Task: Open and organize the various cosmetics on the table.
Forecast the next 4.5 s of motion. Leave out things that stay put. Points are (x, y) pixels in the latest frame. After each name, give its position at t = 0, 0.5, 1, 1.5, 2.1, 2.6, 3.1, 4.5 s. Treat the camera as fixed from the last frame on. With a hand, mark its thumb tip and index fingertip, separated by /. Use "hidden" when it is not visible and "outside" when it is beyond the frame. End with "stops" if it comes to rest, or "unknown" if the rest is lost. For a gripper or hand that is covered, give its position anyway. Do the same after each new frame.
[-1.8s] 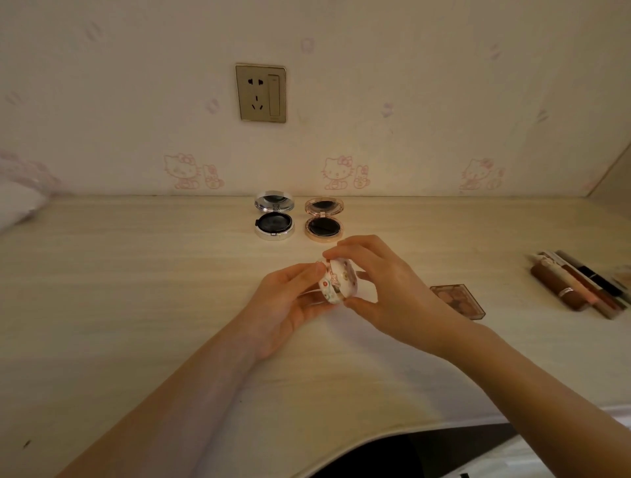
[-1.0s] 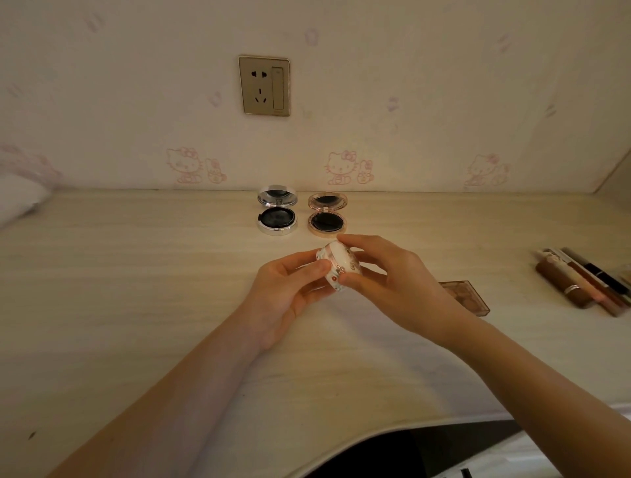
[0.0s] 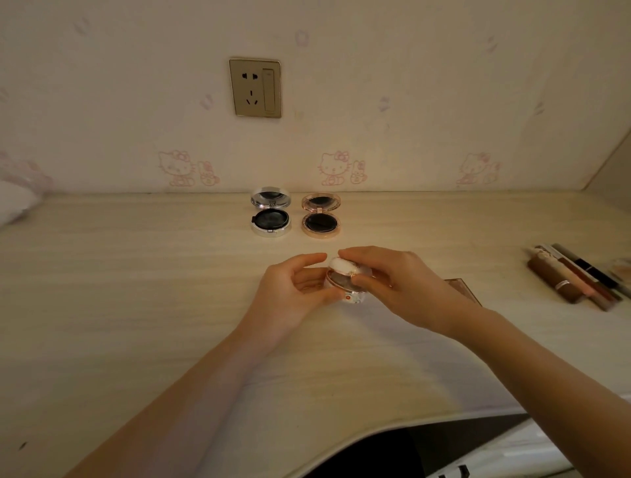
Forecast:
white patterned round compact: (346, 282) (349, 289) (349, 288) (354, 282) (369, 244) (372, 219) stops
brown four-shade eyeshadow palette: (462, 290) (462, 290) (462, 290) (462, 290) (462, 290) (462, 290) (462, 290) (473, 300)
left hand: (343, 295)/(328, 255) (349, 311)/(328, 251) (350, 311)/(330, 271) (354, 302)/(349, 277) (365, 256)/(355, 255) (361, 230)/(352, 233) (366, 226)/(355, 227) (459, 300)/(438, 275)
right hand: (353, 273)/(337, 248) (353, 265)/(336, 252) (353, 258)/(341, 241) (358, 301)/(361, 275) (367, 261)/(374, 258) (370, 232)/(379, 230) (370, 229)/(378, 224) (477, 291)/(464, 284)

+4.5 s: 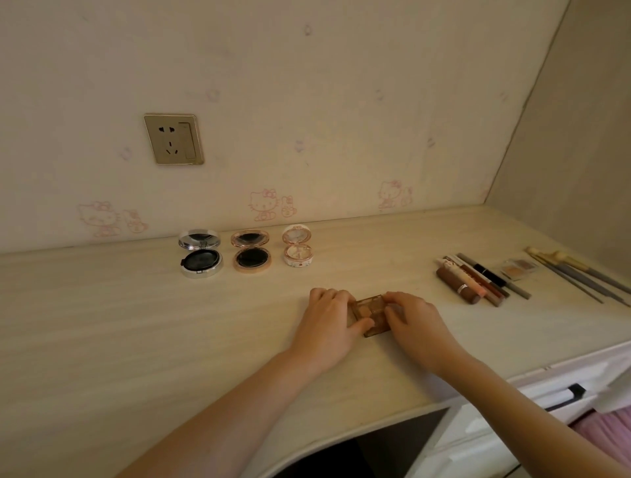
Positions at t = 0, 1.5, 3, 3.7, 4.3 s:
brown four-shade eyeshadow palette: (371, 315) (240, 308) (236, 309) (244, 313) (243, 311)
left hand: (373, 316)/(356, 295) (241, 311)/(239, 294) (230, 299)/(243, 296) (245, 327)/(244, 309) (242, 324)/(243, 311)
right hand: (389, 305)/(380, 300) (262, 327)/(262, 276) (263, 293)/(251, 277) (264, 289)/(253, 285) (264, 279)/(249, 284)

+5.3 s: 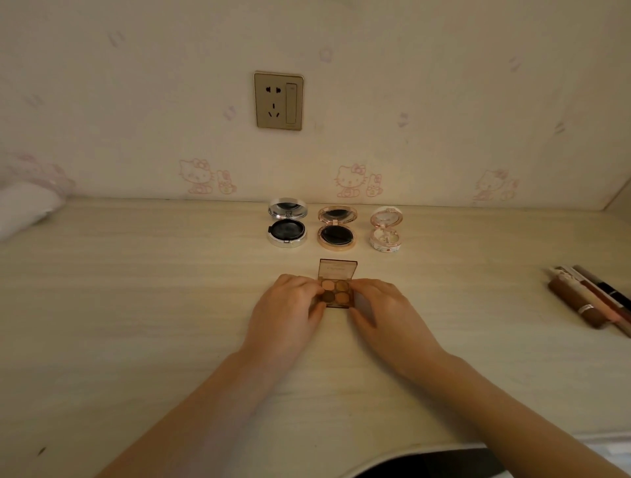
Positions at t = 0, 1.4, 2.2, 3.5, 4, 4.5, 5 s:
brown four-shade eyeshadow palette: (335, 290) (287, 264) stops
orange eyeshadow in clear square case: outside outside outside outside outside outside (527, 285)
left hand: (322, 300)/(325, 289) (274, 275)/(273, 262) (486, 311)/(489, 293) outside/(627, 291) outside outside (535, 279)/(527, 272)
right hand: (353, 306)/(342, 283) (311, 273)/(307, 254) (533, 326)/(524, 296) outside outside outside (535, 304)/(544, 263)

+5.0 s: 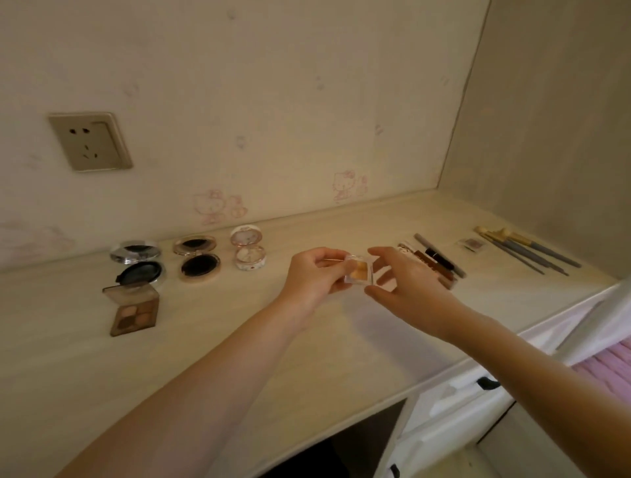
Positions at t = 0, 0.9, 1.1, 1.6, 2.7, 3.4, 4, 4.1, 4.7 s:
orange eyeshadow in clear square case: (359, 270) (221, 314) (215, 317) (204, 324) (201, 338) (201, 337) (204, 335) (204, 332) (200, 302)
left hand: (358, 264)/(353, 260) (221, 301)/(239, 303) (214, 304)/(233, 304) (204, 311)/(220, 307) (200, 344)/(203, 337) (198, 345)/(196, 340) (199, 344)/(197, 336) (199, 340)/(197, 334) (193, 305)/(190, 307)
right hand: (362, 286)/(365, 248) (233, 328)/(228, 291) (218, 327)/(222, 294) (212, 323)/(208, 306) (206, 307)/(200, 306) (209, 303)/(197, 308) (226, 340)/(226, 326) (221, 338)/(221, 323) (213, 302)/(211, 296)

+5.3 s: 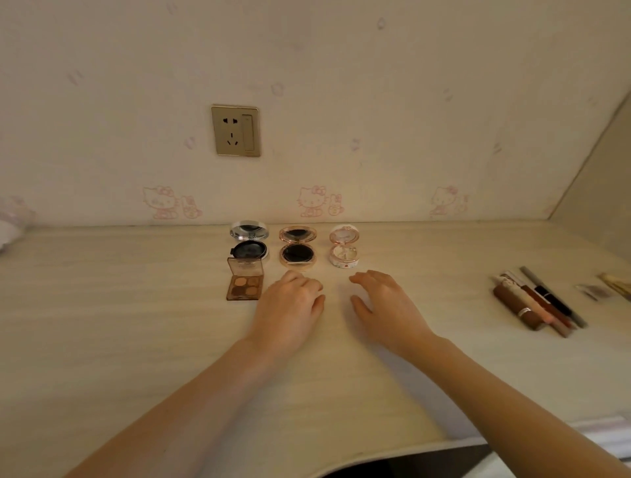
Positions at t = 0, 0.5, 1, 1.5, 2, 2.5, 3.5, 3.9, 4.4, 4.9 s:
mauve eyeshadow in clear square case: (595, 292) (595, 292) (595, 292) (597, 292) (605, 296) (602, 285) (414, 314) (380, 308) (365, 304) (356, 304)
left hand: (322, 296)/(320, 289) (469, 326)/(470, 312) (589, 301)/(584, 293) (597, 283)/(568, 283) (595, 290)/(581, 288) (592, 274)/(595, 271) (403, 302)/(412, 303) (373, 297)/(382, 299) (362, 297)/(368, 292) (354, 299)/(360, 290)
right hand: (354, 294)/(350, 274) (530, 321)/(526, 296) (625, 318)/(625, 302) (611, 289)/(610, 298) (621, 293)/(617, 283) (611, 288)/(621, 265) (410, 331)/(416, 299) (373, 326)/(377, 293) (361, 322)/(358, 289) (353, 325)/(354, 290)

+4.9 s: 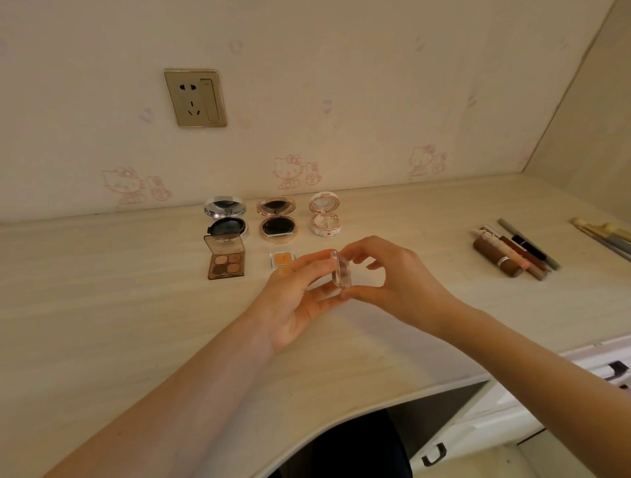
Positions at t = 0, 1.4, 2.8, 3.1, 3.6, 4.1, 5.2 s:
mauve eyeshadow in clear square case: (340, 269) (333, 272) (342, 286) (339, 272) (335, 257) stops
left hand: (338, 264)/(343, 255) (330, 273)/(333, 264) (333, 301)/(335, 295) (331, 284)/(331, 288) (323, 276)/(325, 273) (322, 270)/(324, 268) (428, 282)/(430, 270)
right hand: (338, 289)/(337, 254) (329, 287)/(329, 257) (354, 267)/(342, 257) (347, 255)/(342, 255) (342, 242)/(337, 238) (341, 240)/(337, 234) (483, 281)/(473, 264)

